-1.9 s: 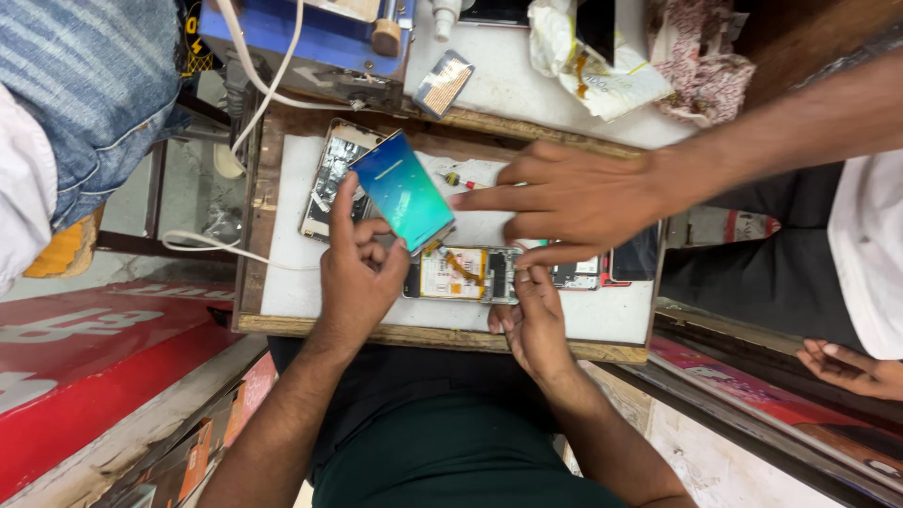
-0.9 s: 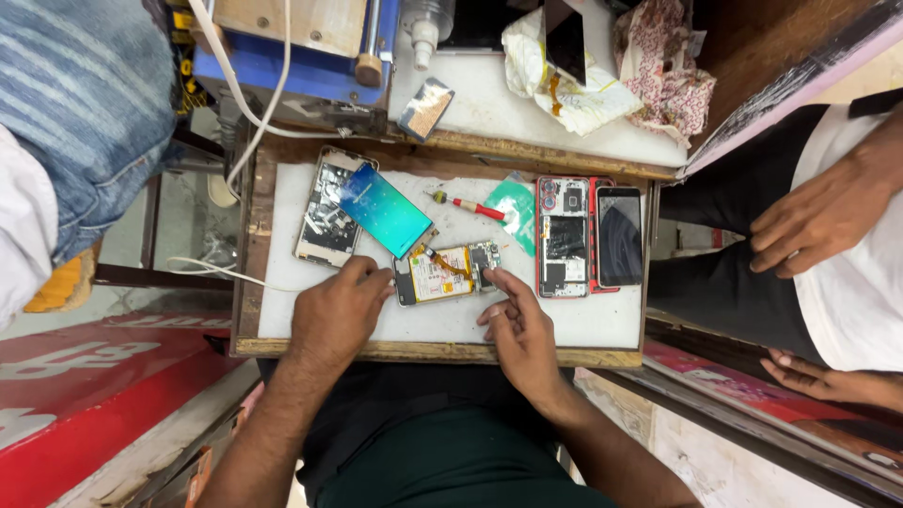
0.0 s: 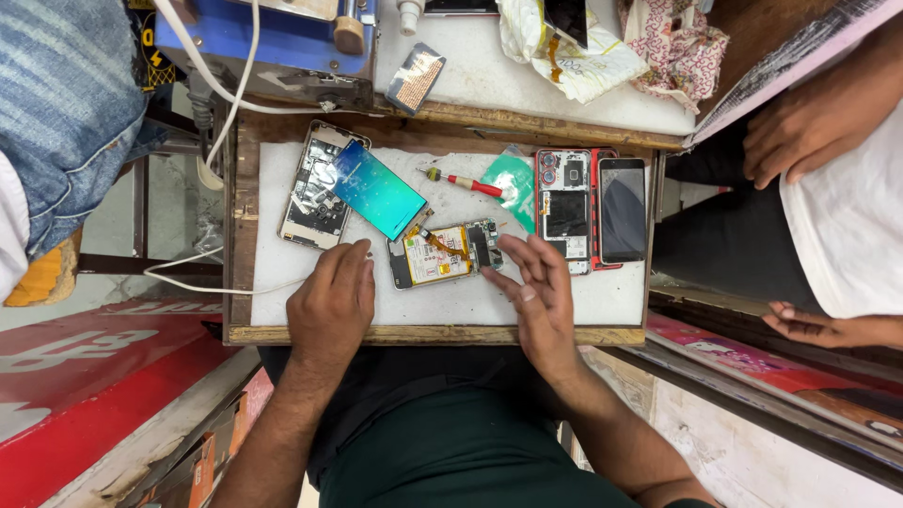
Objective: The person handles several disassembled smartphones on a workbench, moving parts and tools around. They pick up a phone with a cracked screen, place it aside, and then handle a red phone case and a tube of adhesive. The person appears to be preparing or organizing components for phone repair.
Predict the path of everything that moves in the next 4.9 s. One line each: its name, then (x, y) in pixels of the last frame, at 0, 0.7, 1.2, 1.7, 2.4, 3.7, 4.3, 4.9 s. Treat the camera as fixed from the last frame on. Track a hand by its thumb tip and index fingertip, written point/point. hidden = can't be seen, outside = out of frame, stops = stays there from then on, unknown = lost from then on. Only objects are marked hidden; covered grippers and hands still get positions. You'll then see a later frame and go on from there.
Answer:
white charging cable: (233, 291) (233, 277) (228, 278) (232, 279) (232, 277) (234, 268) stops
right hand: (524, 288)/(531, 240) (503, 296)/(504, 238) (526, 266)/(520, 226) (484, 270)/(481, 254) (477, 256)/(480, 249) (467, 218)/(464, 205) (483, 284)/(474, 254) (482, 284)/(472, 259)

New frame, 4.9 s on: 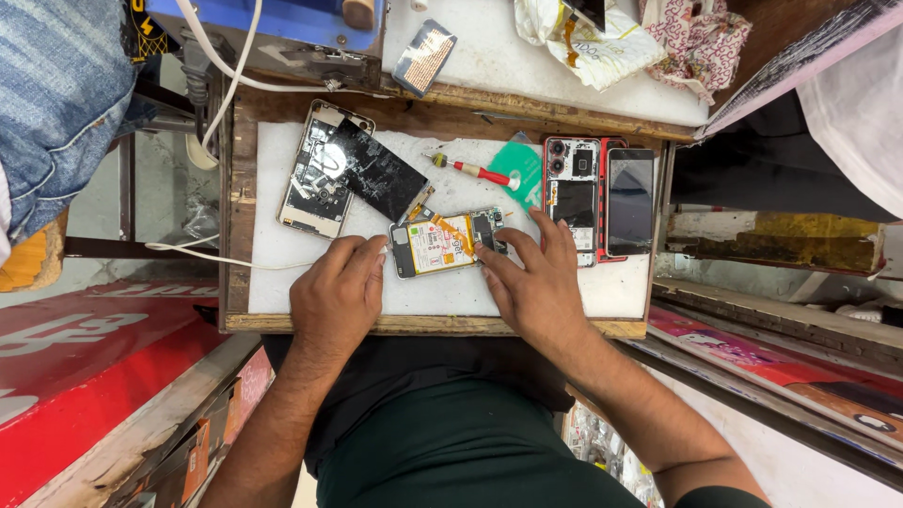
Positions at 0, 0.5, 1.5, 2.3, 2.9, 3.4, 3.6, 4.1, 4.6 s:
right hand: (489, 276)/(480, 250) (492, 279)/(482, 245) (501, 269)/(486, 240) (499, 267)/(484, 244) (495, 279)/(483, 254) (501, 285)/(484, 256) (500, 283)/(484, 255) (494, 283)/(483, 255) (468, 297)/(464, 249)

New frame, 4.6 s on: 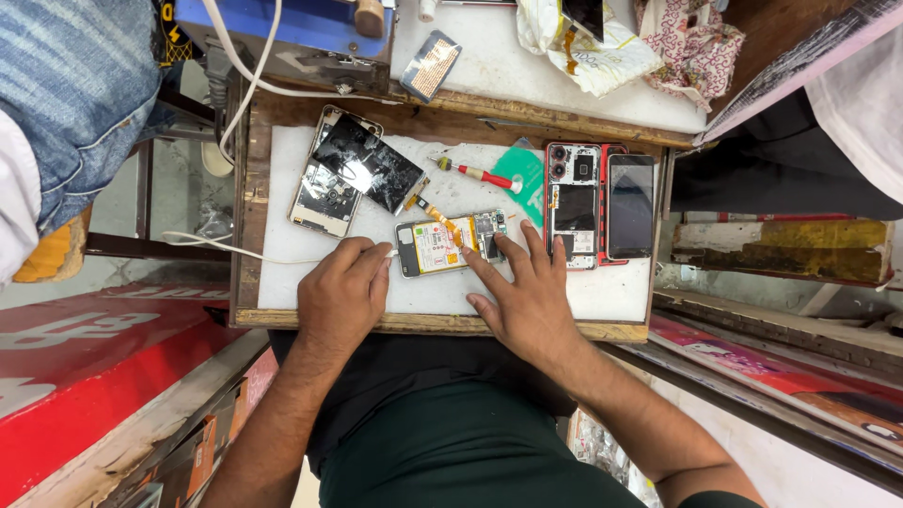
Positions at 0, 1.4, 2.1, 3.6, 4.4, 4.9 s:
display panel with orange flex cable: (370, 164) (370, 164) (344, 152) (323, 170) stops
spare display with handwritten backing: hidden hidden hidden (203, 170) (15, 59) (89, 148)
white charging cable: (254, 255) (249, 263) (326, 282) stops
left hand: (386, 263)/(385, 247) (382, 261)/(391, 244) (352, 188)/(387, 141) (155, 204)/(158, 181) (112, 136)/(29, 100) (74, 132)/outside

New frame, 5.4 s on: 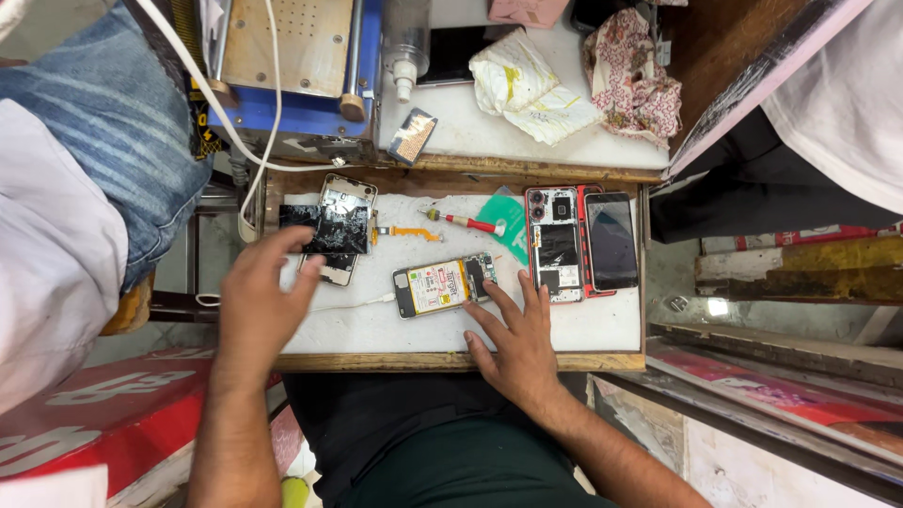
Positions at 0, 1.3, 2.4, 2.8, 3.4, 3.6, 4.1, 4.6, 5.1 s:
black phone with exposed battery: (444, 285) (444, 285) (444, 285) (444, 285) (447, 284) (450, 281) (394, 264) (309, 234) (309, 234)
gold phone chassis: (340, 234) (340, 234) (340, 234) (340, 234) (340, 234) (340, 234) (340, 234) (335, 221) (364, 231)
cracked black phone screen: hidden (258, 302) (326, 226) (326, 226) (326, 226) (326, 226) (326, 226) (330, 223) (358, 232)
white charging cable: (332, 308) (332, 308) (332, 308) (306, 287) (285, 330) stops
left hand: (318, 261)/(305, 229) (265, 320)/(252, 262) (372, 301)/(361, 272) (382, 303)/(382, 288) (426, 322)/(428, 277) (437, 318)/(439, 276) (363, 268)/(359, 253) (334, 262)/(305, 223) (362, 267)/(339, 207)
right hand: (471, 336)/(466, 303) (473, 337)/(469, 310) (484, 337)/(475, 314) (486, 328)/(485, 296) (493, 327)/(499, 290) (497, 328)/(504, 295) stops

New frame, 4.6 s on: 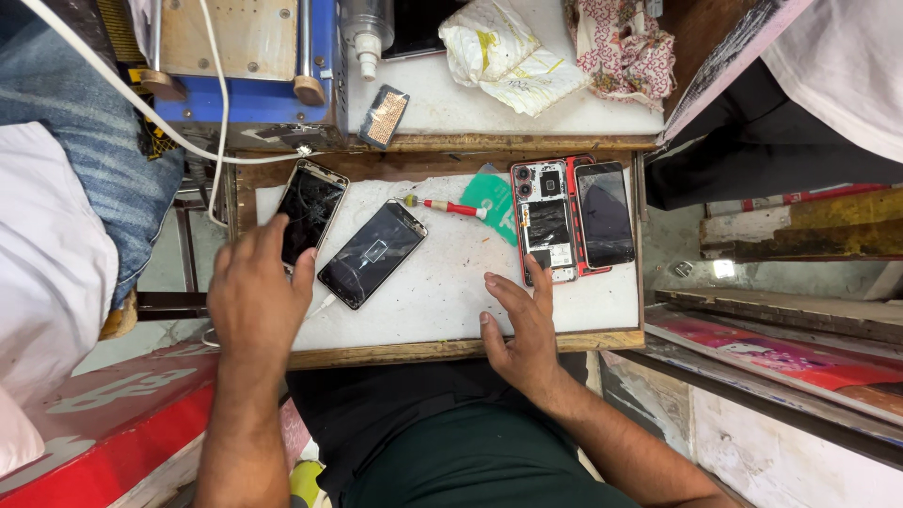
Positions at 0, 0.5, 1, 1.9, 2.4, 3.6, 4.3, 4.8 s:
gold phone chassis: (306, 214) (339, 222) (375, 245) (293, 219) (420, 262) (412, 268) stops
cracked black phone screen: (306, 214) (338, 222) (374, 245) (293, 219) (420, 262) (412, 268) stops
left hand: (316, 255)/(281, 216) (346, 258)/(316, 197) (379, 281)/(355, 221) (317, 263)/(282, 222) (422, 306)/(409, 260) (380, 213)/(377, 203) (381, 309)/(373, 286) (378, 295)/(390, 273)
right hand: (488, 313)/(490, 283) (487, 314)/(491, 284) (488, 314)/(492, 284) (487, 316)/(485, 286) (489, 315)/(490, 288) (410, 332)/(406, 282) (392, 320)/(393, 258) (401, 316)/(416, 233)

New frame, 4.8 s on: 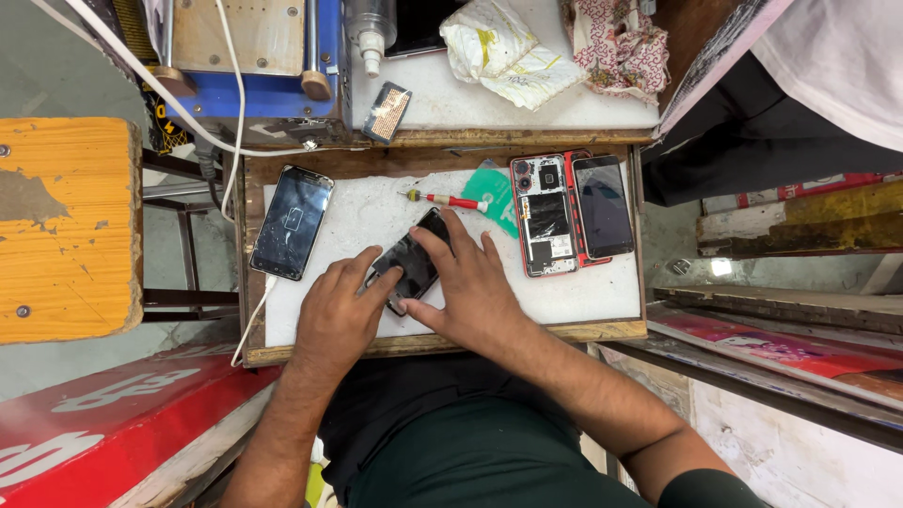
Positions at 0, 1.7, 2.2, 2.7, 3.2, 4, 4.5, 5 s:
gold phone chassis: (412, 262) (417, 261) (417, 261) (417, 261) (417, 261) (417, 261) (422, 256) (362, 235)
cracked black phone screen: (412, 262) (401, 178) hidden hidden hidden hidden hidden hidden
left hand: (381, 289)/(393, 266) (394, 184)/(386, 164) outside outside (295, 267)/(262, 229) (292, 239)/(284, 221) (418, 302)/(401, 250) (368, 280)/(336, 230)
right hand: (405, 308)/(419, 227) (485, 253)/(480, 228) (467, 299)/(460, 288) (472, 301)/(463, 290) (463, 295)/(456, 283) (463, 297)/(456, 287) (464, 296)/(456, 286) (478, 298)/(472, 288)

